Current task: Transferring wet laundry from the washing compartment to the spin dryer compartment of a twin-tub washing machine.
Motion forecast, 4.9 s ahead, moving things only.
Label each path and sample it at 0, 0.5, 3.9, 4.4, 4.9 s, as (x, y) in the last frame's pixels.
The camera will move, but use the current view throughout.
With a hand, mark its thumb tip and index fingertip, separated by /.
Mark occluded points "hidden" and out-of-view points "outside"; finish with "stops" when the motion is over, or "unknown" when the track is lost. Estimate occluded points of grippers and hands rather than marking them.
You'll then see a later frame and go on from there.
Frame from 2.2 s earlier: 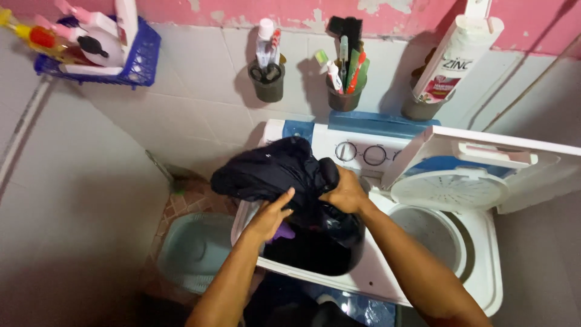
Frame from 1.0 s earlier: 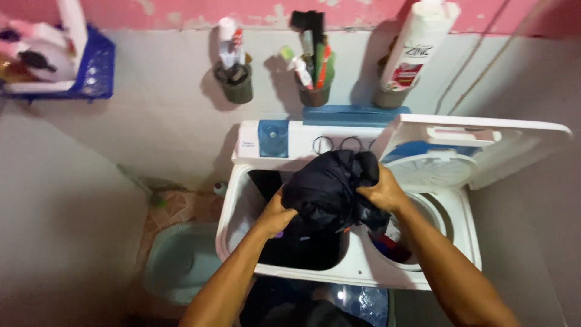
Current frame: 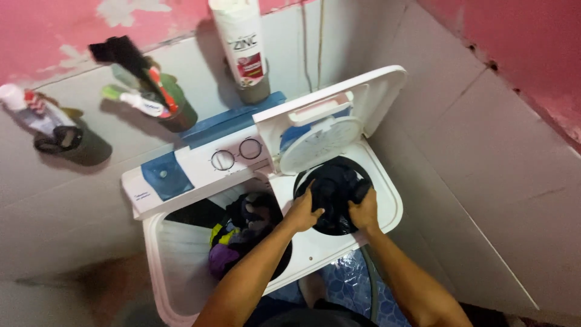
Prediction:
left hand: (322, 211)/(313, 181) (315, 213)/(318, 204) unknown

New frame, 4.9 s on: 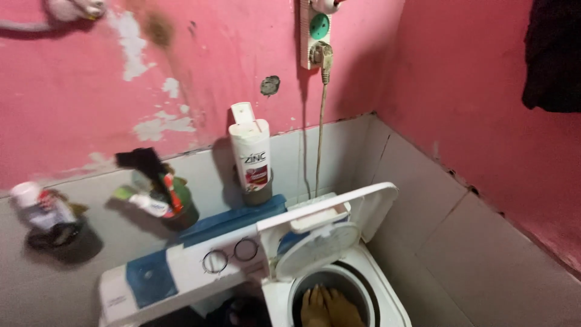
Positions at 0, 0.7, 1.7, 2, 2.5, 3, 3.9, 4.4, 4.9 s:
left hand: outside/(327, 315) (288, 322)/(271, 286) outside outside outside outside outside outside outside
right hand: outside/(319, 304) (318, 291)/(329, 259) outside/(220, 316) outside/(215, 318) outside outside outside outside outside/(224, 326)

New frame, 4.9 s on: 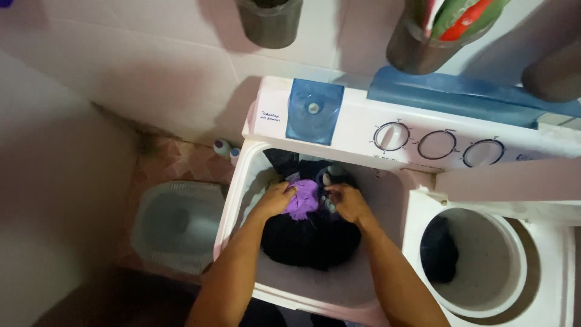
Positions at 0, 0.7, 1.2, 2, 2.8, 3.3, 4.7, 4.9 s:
purple garment: (301, 198) (303, 192) (326, 196) (318, 195) (330, 217) (355, 223) (352, 250) (355, 247)
left hand: (295, 187)/(289, 185) (299, 169)/(306, 172) (324, 221)/(317, 216) (313, 217)/(308, 188) (303, 196)/(310, 180) (335, 235)/(333, 228) (346, 251)/(334, 242) (355, 245)/(355, 242)
right hand: (330, 196)/(324, 189) (313, 208)/(310, 205) (336, 209)/(341, 209) (330, 218)/(333, 213) (379, 214)/(369, 189) (398, 201)/(369, 176) (375, 173)/(388, 196) (382, 134)/(382, 160)

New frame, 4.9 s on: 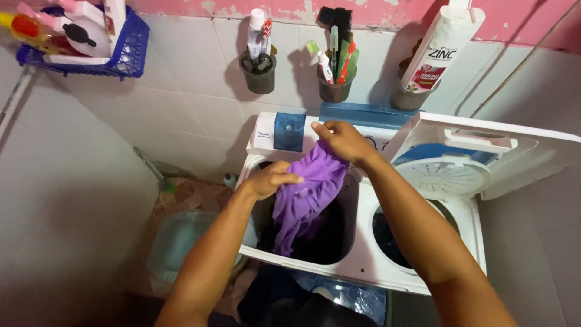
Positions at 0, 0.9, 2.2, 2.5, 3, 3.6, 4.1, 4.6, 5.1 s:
purple garment: (307, 188) (297, 195) (288, 202) (300, 198) (299, 205) (295, 202) (291, 197) (288, 200) (286, 202)
left hand: (304, 182)/(305, 182) (307, 167)/(305, 151) (291, 192)/(283, 180) (290, 184)/(290, 183) (293, 186)/(296, 186) (299, 189)/(295, 186) (291, 176)/(297, 177) (292, 191)/(287, 182) (276, 183)/(281, 185)
right hand: (313, 125)/(320, 143) (298, 195)/(304, 192) (300, 173)/(300, 181) (311, 169)/(312, 175) (308, 179)/(315, 174) (311, 171)/(306, 172) (305, 196)/(306, 189) (300, 192)/(306, 191) (311, 161)/(313, 168)

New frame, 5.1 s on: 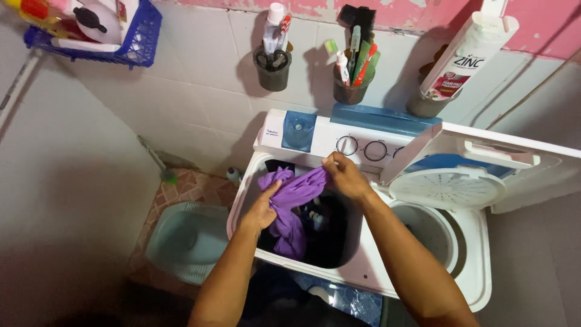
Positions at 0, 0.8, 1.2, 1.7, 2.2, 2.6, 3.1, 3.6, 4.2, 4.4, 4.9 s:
purple garment: (291, 202) (297, 204) (301, 211) (303, 206) (299, 207) (298, 204) (308, 180) (297, 183) (298, 175) (304, 192) (310, 187)
left hand: (282, 182)/(287, 184) (305, 196)/(298, 183) (306, 206)/(284, 208) (289, 178)/(292, 178) (282, 167)/(293, 169) (282, 168)/(289, 177) (322, 218)/(300, 178) (276, 169)/(281, 151) (264, 152)/(270, 142) (270, 173)/(263, 160) (303, 210)/(292, 198)
right hand: (321, 162)/(322, 169) (316, 172)/(320, 172) (319, 167)/(323, 164) (306, 181)/(317, 170) (302, 194)/(303, 181) (312, 168)/(307, 168) (325, 117)/(319, 134) (346, 188)/(347, 194) (313, 202)/(313, 195) (316, 188)/(314, 187) (315, 152)/(315, 157)

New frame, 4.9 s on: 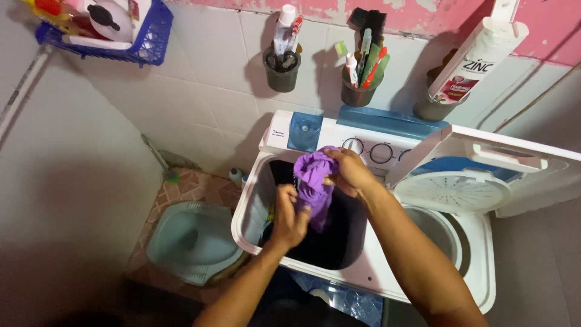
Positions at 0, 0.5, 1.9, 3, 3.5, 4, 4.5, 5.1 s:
purple garment: (314, 183) (305, 186) (308, 180) (317, 172) (328, 162) (316, 163) (314, 175) (315, 167)
left hand: (307, 206)/(297, 194) (271, 177)/(271, 175) (283, 151)/(284, 150) (298, 170)/(293, 141) (329, 153)/(329, 109) (284, 171)/(281, 147) (304, 176)/(298, 159) (323, 148)/(299, 150)
right hand: (320, 149)/(320, 154) (353, 150)/(356, 158) (338, 178)/(347, 169) (353, 168)/(353, 153) (301, 217)/(317, 166) (329, 166)/(331, 150) (321, 175)/(323, 145) (292, 194)/(312, 152)

